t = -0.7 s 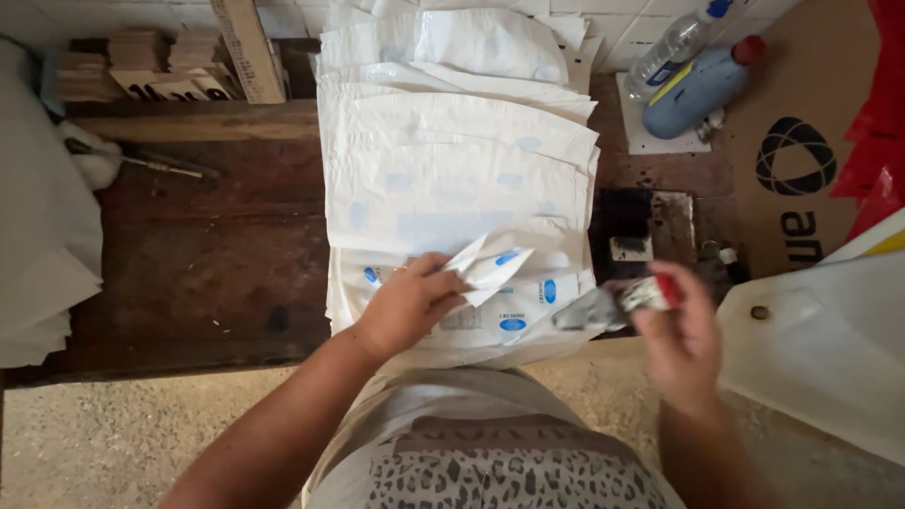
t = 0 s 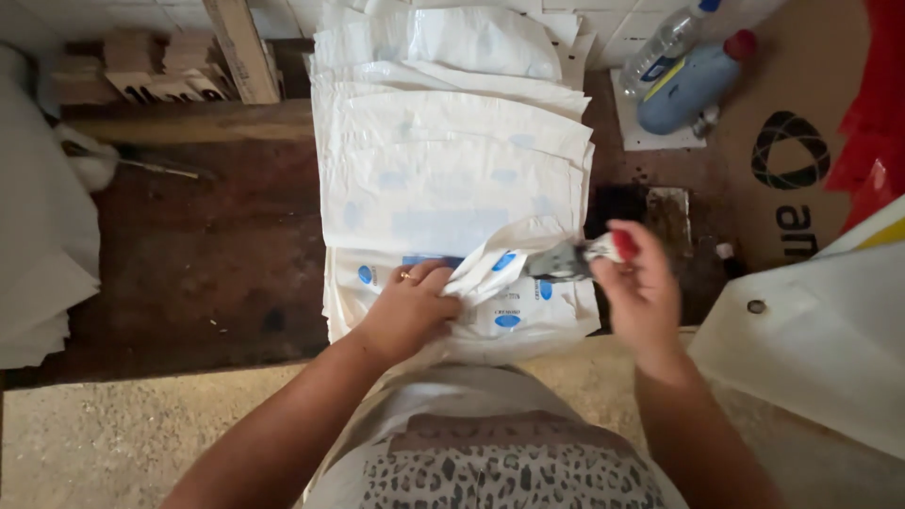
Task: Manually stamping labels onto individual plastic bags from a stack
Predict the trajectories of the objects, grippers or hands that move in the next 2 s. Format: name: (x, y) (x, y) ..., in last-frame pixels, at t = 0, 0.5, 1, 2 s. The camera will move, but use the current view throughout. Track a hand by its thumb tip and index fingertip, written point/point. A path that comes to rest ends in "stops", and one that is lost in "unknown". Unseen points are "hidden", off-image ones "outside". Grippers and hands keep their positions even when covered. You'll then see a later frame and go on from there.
hand stamp with red top: (578, 257) (554, 318) (561, 269) (581, 325)
bunch of white plastic bags with blue logos: (484, 271) (486, 260) (490, 275) (498, 291)
left hand: (451, 334)/(453, 316) (453, 287)/(451, 284) (445, 365)/(463, 321) (483, 371)/(474, 331)
right hand: (598, 264)/(619, 224) (558, 338)/(573, 295) (563, 277)/(584, 235) (604, 295)/(565, 280)

